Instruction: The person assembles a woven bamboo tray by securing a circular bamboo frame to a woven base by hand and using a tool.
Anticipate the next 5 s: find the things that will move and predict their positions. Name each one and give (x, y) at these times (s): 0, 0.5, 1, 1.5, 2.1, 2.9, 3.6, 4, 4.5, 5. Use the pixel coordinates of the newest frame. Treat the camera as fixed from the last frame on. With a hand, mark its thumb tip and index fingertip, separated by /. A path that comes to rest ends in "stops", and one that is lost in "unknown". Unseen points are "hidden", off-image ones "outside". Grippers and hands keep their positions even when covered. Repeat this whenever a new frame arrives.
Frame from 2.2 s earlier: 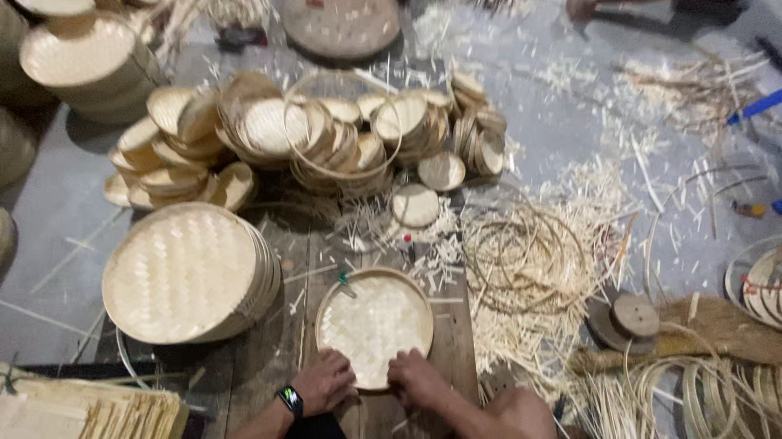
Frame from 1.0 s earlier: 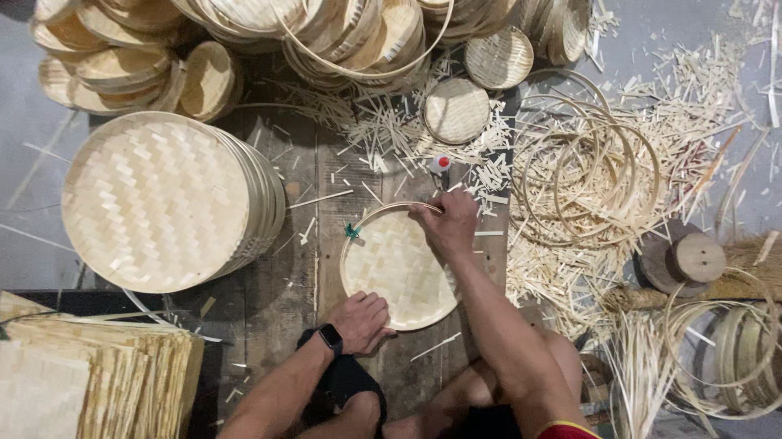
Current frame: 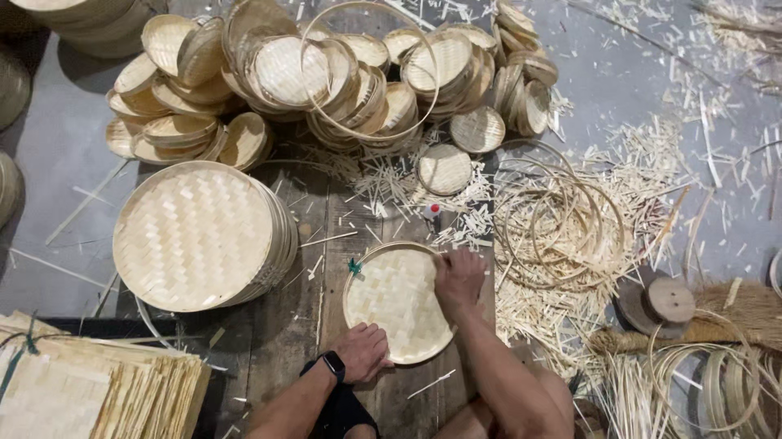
round woven bamboo tray: (400, 304) (398, 292) (393, 285) (394, 284) (393, 281) (393, 280) (387, 285) stops
left hand: (389, 367)/(378, 355) (384, 353)/(376, 345) (380, 342)/(372, 341) (379, 340)/(370, 339) (372, 338)/(371, 332) (375, 339)/(370, 334) (367, 336)/(364, 327) stops
right hand: (434, 259)/(442, 260) (425, 307)/(430, 299) (405, 347)/(405, 340) (402, 345)/(403, 339) (398, 345)/(400, 341) (396, 343)/(401, 339) (385, 350)/(390, 348) (394, 343)/(397, 338) (394, 334)/(395, 333) (392, 346)/(404, 331)

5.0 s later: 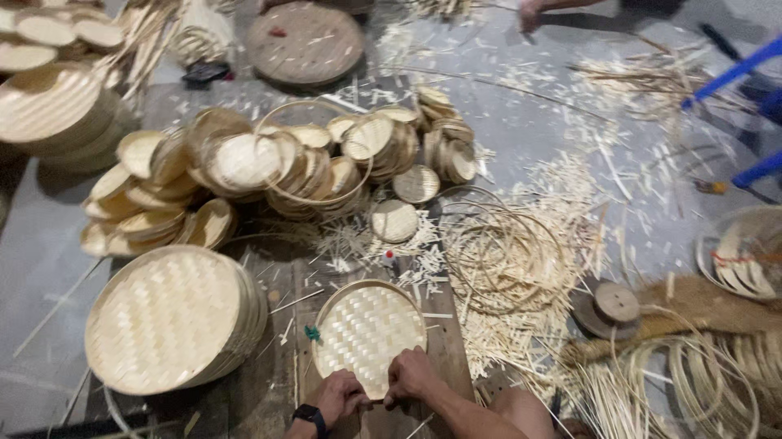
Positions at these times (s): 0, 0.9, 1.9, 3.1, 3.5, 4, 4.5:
round woven bamboo tray: (369, 339) (366, 337) (366, 338) (381, 349) (390, 343) (396, 347) (472, 438)
left hand: (364, 399)/(359, 397) (360, 397)/(356, 395) (366, 398)/(356, 393) (361, 397)/(350, 410) (356, 383)/(345, 401) (371, 399)/(356, 400) outside/(456, 431)
right hand: (388, 405)/(397, 387) (377, 402)/(380, 399) (386, 392)/(387, 390) (381, 410)/(396, 398) (375, 412)/(397, 403) (417, 412)/(419, 396) (497, 388)/(515, 405)

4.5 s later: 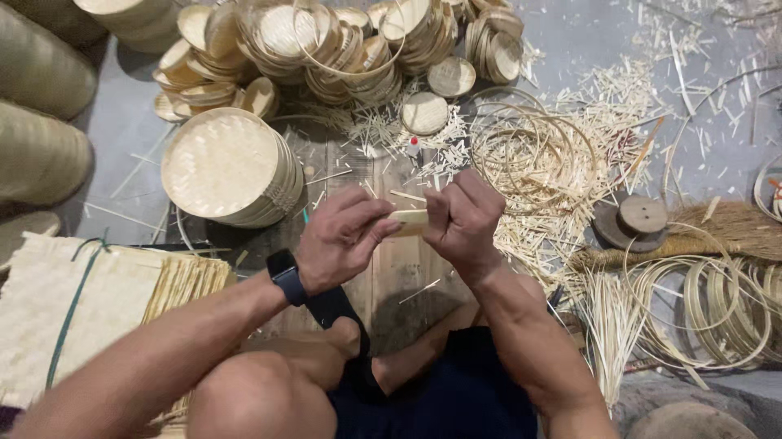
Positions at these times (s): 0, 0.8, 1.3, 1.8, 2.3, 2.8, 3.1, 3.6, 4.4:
round woven bamboo tray: (401, 222) (384, 234) (380, 241) (378, 245) (376, 247) (377, 261) (376, 257) (368, 243) (363, 242)
small green clip: (305, 216) (305, 216) (305, 216) (305, 216) (305, 216) (305, 216) (305, 216) (354, 223) (426, 233)
left hand: (394, 227)/(388, 212) (380, 282)/(381, 277) (395, 285)/(388, 284) (401, 285)/(397, 281) (394, 290)/(392, 289) (409, 291)/(402, 294) (395, 288)/(390, 291) (389, 283)/(391, 278) (397, 276)/(389, 276)
right hand: (431, 189)/(448, 214) (442, 260)/(448, 271) (414, 259)/(427, 267) (424, 256)/(434, 261) (421, 261)/(432, 264) (424, 245)/(431, 250) (422, 249)/(431, 248) (420, 254)/(415, 244) (412, 246)/(425, 240)

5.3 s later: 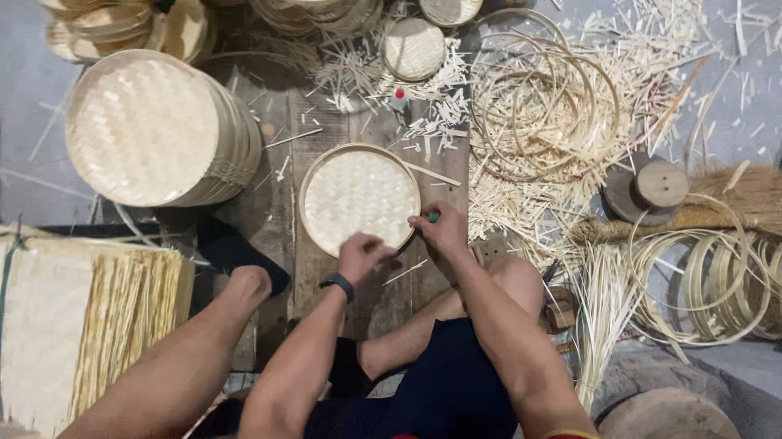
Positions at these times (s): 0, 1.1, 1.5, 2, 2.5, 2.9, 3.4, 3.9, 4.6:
round woven bamboo tray: (359, 201) (333, 217) (115, 299) outside hidden hidden hidden hidden hidden
small green clip: (433, 217) hidden hidden (471, 230) (480, 247) (544, 198) hidden hidden hidden
round woven bamboo tray: (142, 127) (142, 127) (142, 127) (142, 111) (121, 108) (344, 202) (398, 236) stops
thin bamboo hoop: hidden hidden hidden hidden hidden (546, 123) (589, 138) (408, 245) (398, 234)
left hand: (383, 245)/(373, 241) (252, 210)/(247, 197) (2, 262)/(4, 249) (146, 177)/(125, 191) (105, 178)/(56, 165) (290, 233)/(281, 216) (359, 234)/(337, 216) (368, 187)/(370, 177) (375, 185)/(375, 179)
right hand: (411, 222)/(427, 213) (449, 209)/(451, 199) (456, 202)/(460, 206) (452, 229)/(460, 223) (468, 240)/(467, 240) (530, 193)/(538, 187) (516, 202)/(518, 203) (455, 207)/(461, 192) (452, 204)/(458, 185)

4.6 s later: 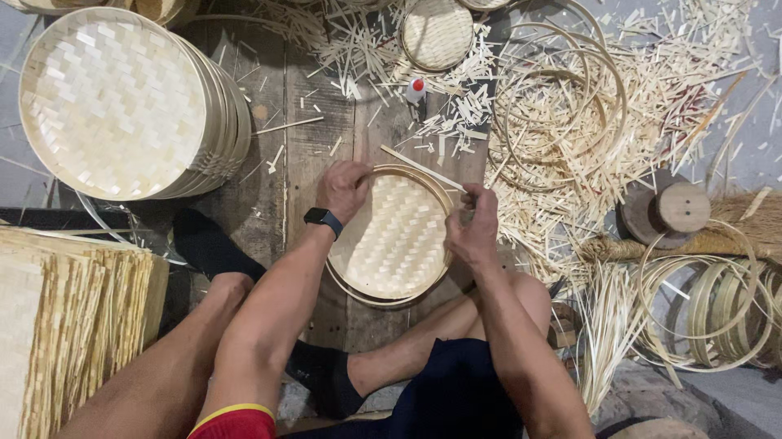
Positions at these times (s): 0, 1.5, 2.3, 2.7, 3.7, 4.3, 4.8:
round woven bamboo tray: (391, 235) (381, 221) (380, 206) (382, 207) (375, 205) (375, 204) (364, 213)
thin bamboo hoop: (391, 235) (381, 222) (380, 207) (381, 208) (374, 205) (374, 205) (363, 213)
left hand: (368, 177)/(369, 171) (350, 289)/(345, 276) (355, 269)/(346, 261) (356, 268)/(346, 261) (343, 270)/(342, 265) (350, 272)/(345, 266) (348, 280)/(337, 268)
right hand: (453, 207)/(462, 188) (406, 284)/(407, 275) (408, 273)/(411, 262) (408, 272)/(412, 260) (395, 273)/(393, 267) (391, 278)/(391, 265) (359, 204)/(367, 183)

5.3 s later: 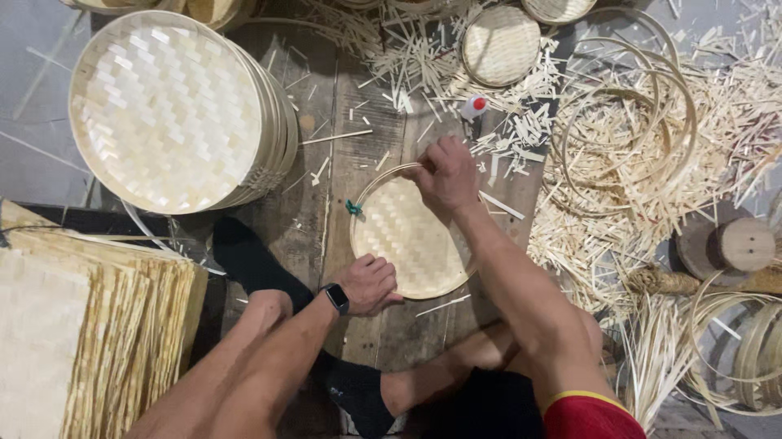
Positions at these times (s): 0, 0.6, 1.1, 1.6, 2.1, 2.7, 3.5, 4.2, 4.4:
round woven bamboo tray: (412, 232) (428, 231) (427, 227) (438, 236) (430, 227) (428, 218) (415, 208) stops
thin bamboo hoop: (412, 230) (428, 231) (427, 227) (438, 236) (430, 227) (428, 218) (415, 208) stops
left hand: (400, 299)/(387, 283) (410, 294)/(395, 280) (412, 293)/(398, 282) (419, 298)/(406, 290) (422, 294)/(407, 290) (414, 287)/(401, 281) (405, 278)/(402, 277) (405, 275)/(401, 271) (381, 266)/(365, 264)
right hand: (403, 171)/(424, 162) (399, 178)/(417, 173) (452, 173)/(470, 176) (486, 199)/(502, 199) (436, 297)/(438, 291) (434, 296)/(440, 287) (424, 283)/(424, 279) (424, 282)/(437, 270) (419, 287)/(437, 271)

